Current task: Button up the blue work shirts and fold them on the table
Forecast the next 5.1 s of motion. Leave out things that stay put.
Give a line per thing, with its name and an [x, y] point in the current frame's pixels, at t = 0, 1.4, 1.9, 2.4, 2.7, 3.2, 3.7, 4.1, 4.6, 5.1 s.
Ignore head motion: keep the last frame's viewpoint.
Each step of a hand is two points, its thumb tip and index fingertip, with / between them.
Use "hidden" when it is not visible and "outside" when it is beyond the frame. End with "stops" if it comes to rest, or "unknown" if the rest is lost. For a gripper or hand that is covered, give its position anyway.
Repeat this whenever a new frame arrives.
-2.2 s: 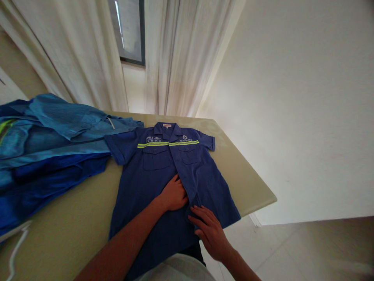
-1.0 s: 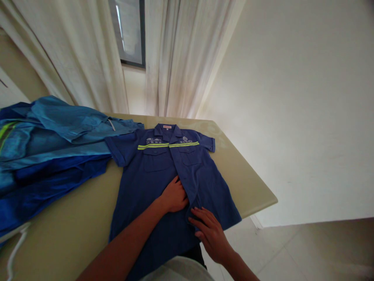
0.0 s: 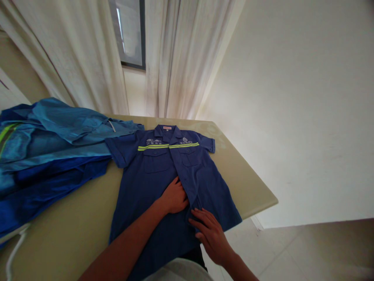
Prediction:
left hand: [190, 198]/[196, 192] [190, 197]/[196, 192] [189, 197]/[196, 192] [189, 198]/[196, 194] [191, 205]/[195, 199] [190, 208]/[196, 201] [185, 196]/[190, 196] [174, 168]/[175, 167] stops
right hand: [195, 235]/[189, 220] [195, 235]/[188, 220] [195, 235]/[188, 220] [201, 244]/[191, 228] [190, 195]/[190, 193] [175, 167]/[178, 165] [179, 163]/[178, 163] [178, 166]/[178, 167] stops

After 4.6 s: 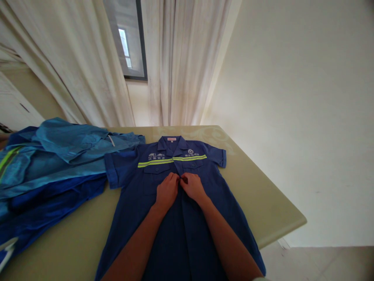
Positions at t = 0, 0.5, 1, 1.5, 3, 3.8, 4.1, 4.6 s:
left hand: [177, 180]/[179, 180] [175, 179]/[178, 177] [176, 179]/[179, 177] [178, 177]/[180, 176] [175, 175]/[176, 178] [178, 191]/[183, 189] stops
right hand: [182, 180]/[180, 180] [181, 180]/[179, 181] [180, 180]/[179, 180] [180, 177]/[180, 178] [187, 186]/[185, 187] [184, 190]/[183, 192] stops

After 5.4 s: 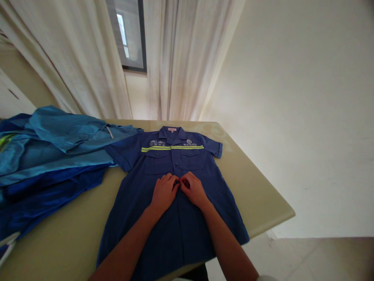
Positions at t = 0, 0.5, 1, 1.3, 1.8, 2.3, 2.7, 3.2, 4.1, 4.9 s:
navy blue work shirt: [172, 195] [172, 195] [173, 195] [172, 196] [173, 189] stops
left hand: [176, 184]/[178, 183] [177, 184]/[178, 183] [177, 184]/[177, 183] [177, 184]/[177, 184] [178, 175]/[182, 167] [181, 197]/[184, 197] [176, 201]/[180, 201] [182, 202]/[185, 201] stops
right hand: [181, 183]/[180, 183] [181, 182]/[180, 183] [182, 180]/[179, 182] [181, 179]/[181, 181] [179, 186]/[184, 185] [189, 189]/[186, 188] [180, 203]/[182, 197] [189, 206]/[185, 197] [190, 204]/[188, 204] [186, 205]/[185, 205]

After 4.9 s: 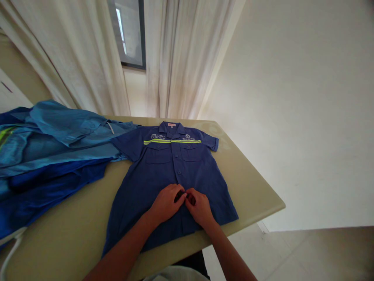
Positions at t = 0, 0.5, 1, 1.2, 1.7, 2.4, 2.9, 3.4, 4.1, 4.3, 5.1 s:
navy blue work shirt: [171, 182] [172, 182] [172, 182] [172, 183] [179, 193] [180, 198] [183, 193] [181, 186] [184, 184] [187, 184] [188, 201]
left hand: [182, 194]/[185, 193] [181, 196]/[186, 194] [182, 196]/[184, 196] [183, 196]/[183, 196] [174, 203]/[173, 184] [141, 183]/[132, 173] [124, 168]/[112, 165] [149, 141]/[145, 137] [151, 138]/[150, 140] [149, 149]/[151, 145] [132, 153]/[133, 151]
right hand: [186, 198]/[184, 198] [186, 196]/[185, 197] [188, 194]/[188, 196] [188, 192]/[187, 195] [191, 219]/[193, 194] [167, 162]/[173, 151] [181, 144]/[181, 141] [192, 139]/[196, 134] [201, 138]/[200, 136] [209, 144]/[207, 142] [186, 152]/[185, 145]

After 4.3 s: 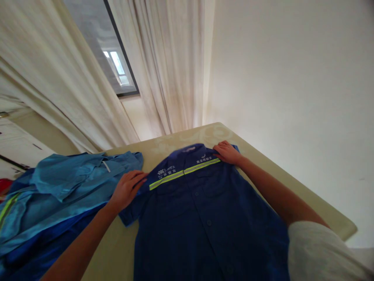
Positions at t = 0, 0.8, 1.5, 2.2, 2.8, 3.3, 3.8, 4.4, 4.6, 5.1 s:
navy blue work shirt: [198, 212] [203, 238] [203, 236] [206, 238] [205, 234] [203, 238] [205, 242] [208, 245] [206, 242] [204, 232]
left hand: [145, 180]/[148, 174] [129, 188]/[131, 185] [124, 180]/[125, 177] [163, 196]/[157, 181] [156, 176]/[156, 170] [156, 201]/[163, 187] [146, 211]/[149, 206] [164, 207]/[159, 186] [146, 190]/[146, 181] [121, 191]/[111, 188]
right hand: [215, 154]/[213, 151] [187, 173]/[185, 165] [154, 197]/[153, 186] [168, 184]/[169, 176] [173, 177]/[172, 165] [168, 181]/[170, 170] [171, 183]/[167, 179] [170, 187]/[161, 176] [172, 182]/[166, 170] [196, 192]/[185, 173]

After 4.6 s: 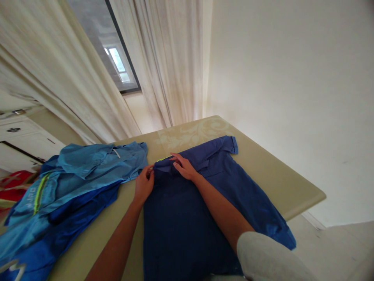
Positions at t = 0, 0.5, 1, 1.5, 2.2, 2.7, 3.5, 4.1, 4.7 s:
navy blue work shirt: [202, 211] [201, 205] [196, 196] [195, 198] [197, 198] [198, 199] [188, 206] [178, 201] [175, 195]
left hand: [152, 171]/[152, 165] [131, 173]/[122, 171] [131, 175]/[125, 169] [131, 175]/[129, 166] [145, 174]/[143, 167] [153, 169]/[156, 166] [141, 174]/[140, 173] [193, 160]/[190, 152] [198, 148]/[196, 143]
right hand: [173, 165]/[168, 155] [194, 174]/[185, 159] [185, 135]/[182, 133] [191, 155]/[189, 156] [158, 161]/[155, 159] [166, 152]/[162, 155] [179, 151]/[177, 146] [214, 153]/[215, 147] [216, 150]/[224, 143]

